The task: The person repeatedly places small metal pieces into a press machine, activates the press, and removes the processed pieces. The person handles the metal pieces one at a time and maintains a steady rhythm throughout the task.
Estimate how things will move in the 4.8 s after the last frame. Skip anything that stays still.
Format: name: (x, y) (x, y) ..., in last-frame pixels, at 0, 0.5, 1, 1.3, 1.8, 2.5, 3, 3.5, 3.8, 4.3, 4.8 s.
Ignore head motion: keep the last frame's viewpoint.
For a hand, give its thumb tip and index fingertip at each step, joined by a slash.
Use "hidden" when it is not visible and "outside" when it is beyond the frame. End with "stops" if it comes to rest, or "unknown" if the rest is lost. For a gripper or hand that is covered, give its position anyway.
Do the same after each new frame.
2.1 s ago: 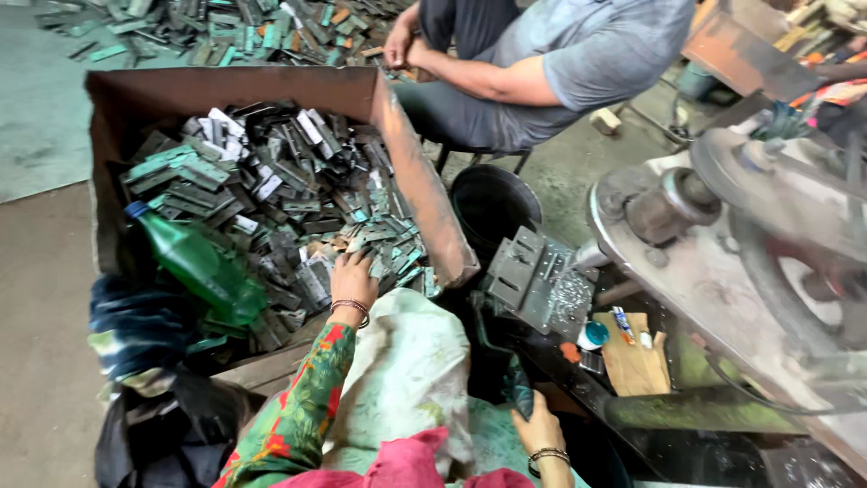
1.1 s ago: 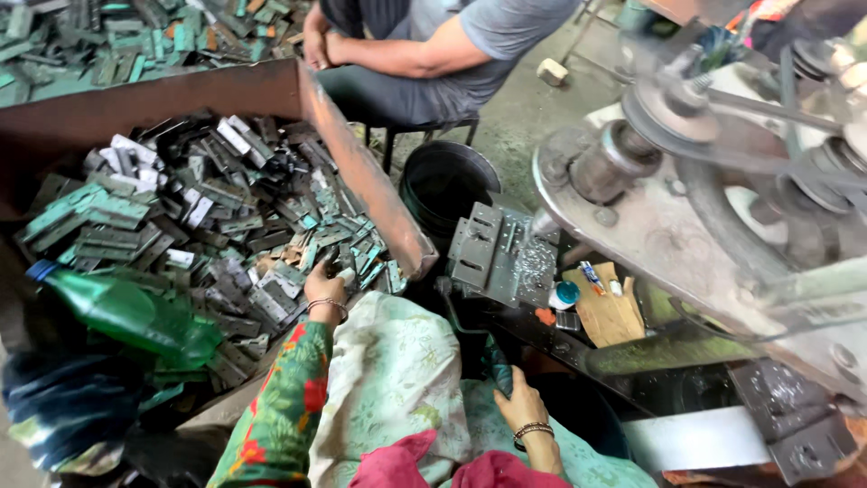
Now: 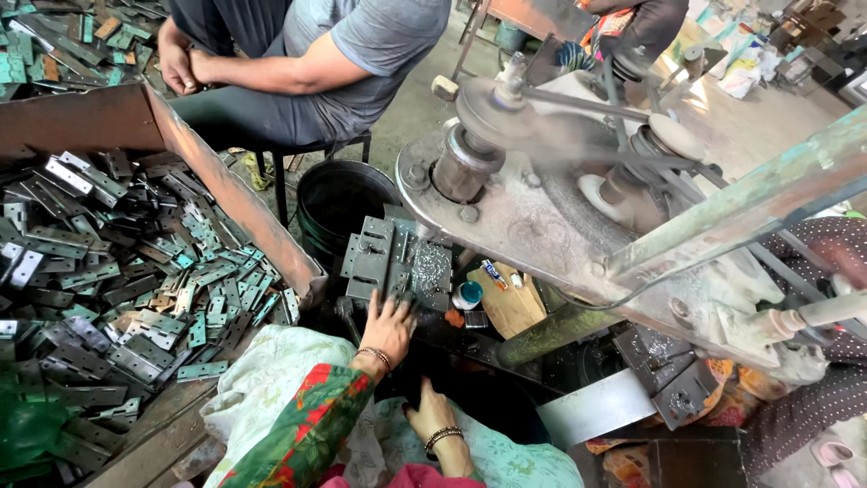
lever with dark green wrapped handle: (412, 386) (409, 384) (410, 385) (410, 384) (410, 381) (402, 403) (412, 383) (405, 386) (404, 396) stops
small metal hinge: (400, 283) (397, 279) (414, 285) (412, 284) (405, 273) (397, 263) (403, 240) (403, 232) (401, 241) (402, 246) (387, 294)
left hand: (408, 323)/(410, 307) (408, 313)/(415, 299) (430, 324)/(437, 311) (411, 312)/(406, 299) (400, 292)/(392, 288) (402, 289)/(393, 289) (396, 275)/(395, 273) (399, 274)/(394, 271) (395, 272)/(394, 264) (394, 276)/(392, 268) (387, 329)/(386, 317)
right hand: (405, 406)/(423, 373) (405, 406)/(422, 374) (407, 404)/(419, 373) (405, 406)/(420, 376) (407, 403)/(425, 370) (396, 419)/(417, 388) (406, 405)/(424, 373) (402, 400)/(419, 372) (399, 411)/(419, 382) (399, 411)/(418, 384) (403, 417)/(421, 391)

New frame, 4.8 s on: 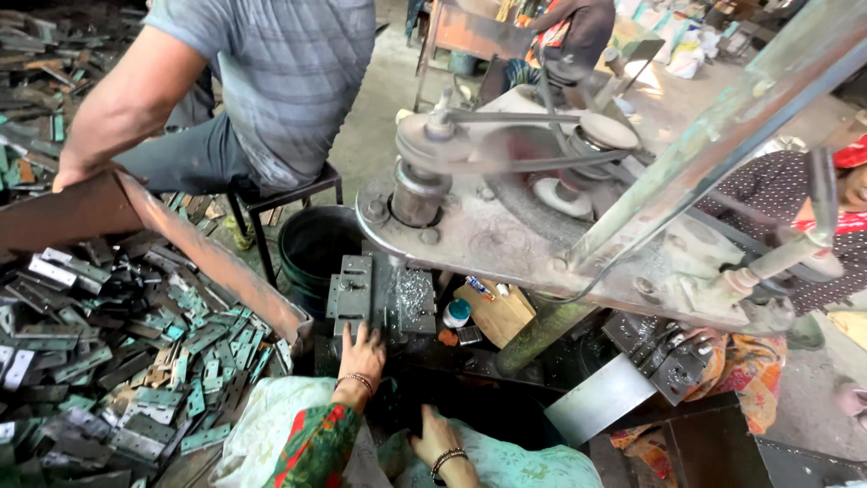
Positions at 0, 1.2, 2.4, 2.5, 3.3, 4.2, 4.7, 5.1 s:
lever with dark green wrapped handle: (412, 415) hidden (416, 420) (419, 403) (421, 424) (422, 392) (413, 395) (421, 405)
small metal hinge: (378, 319) (386, 319) (384, 292) (384, 279) (399, 270) hidden hidden hidden
small metal hinge: hidden hidden hidden hidden hidden (227, 350) (261, 314) (382, 302)
left hand: (383, 352)/(381, 341) (383, 328)/(377, 317) (389, 309)/(383, 309) (385, 304)/(383, 300) (395, 292)/(391, 289) (240, 376)/(240, 368) (266, 339)/(272, 315) (373, 335)/(392, 318)
right hand: (411, 436)/(425, 407) (399, 349)/(397, 332) (414, 440)/(429, 404) (417, 427)/(429, 394) (411, 437)/(429, 402) (423, 417)/(433, 389) stops

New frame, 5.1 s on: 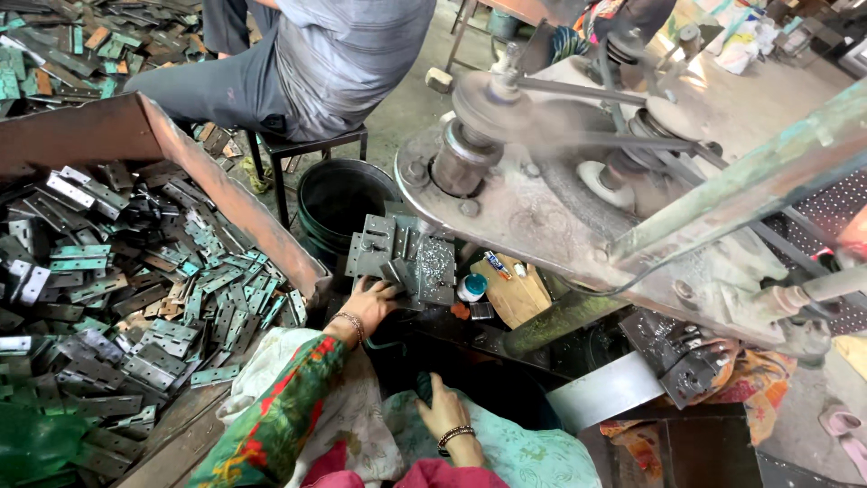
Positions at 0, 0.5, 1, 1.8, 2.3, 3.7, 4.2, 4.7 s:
small metal hinge: (396, 277) (407, 271) (410, 274) (399, 248) (404, 238) (404, 226) (401, 246) (395, 282)
left hand: (383, 309)/(404, 295) (407, 308)/(415, 293) (403, 292)/(398, 290) (405, 279)/(397, 276) (405, 285)/(400, 279) (403, 262)/(397, 259) (395, 274)/(392, 268) (392, 318)/(392, 305)

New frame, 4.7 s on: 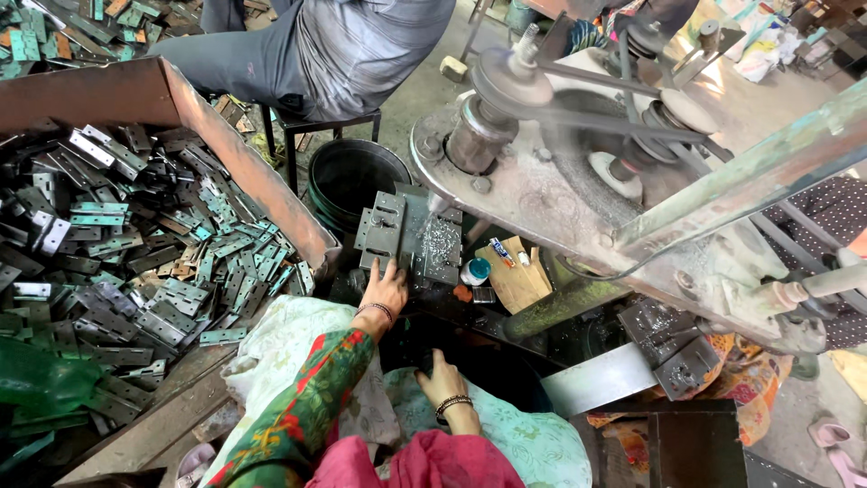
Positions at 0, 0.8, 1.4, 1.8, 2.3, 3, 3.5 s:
small metal hinge: (404, 263) (432, 267) (417, 253) (416, 243) (418, 242) (416, 240) (416, 233)
left hand: (399, 297)/(400, 285) (410, 268)/(407, 259) (410, 273)/(407, 271) (410, 264)/(407, 261) (409, 263)/(405, 262) (415, 260)/(409, 256) (414, 260)/(409, 256)
right hand: (416, 373)/(435, 351) (443, 288)/(451, 278) (419, 359)/(432, 331) (419, 375)/(434, 342) (417, 376)/(434, 344) (419, 382)/(437, 353) (411, 384)/(430, 357)

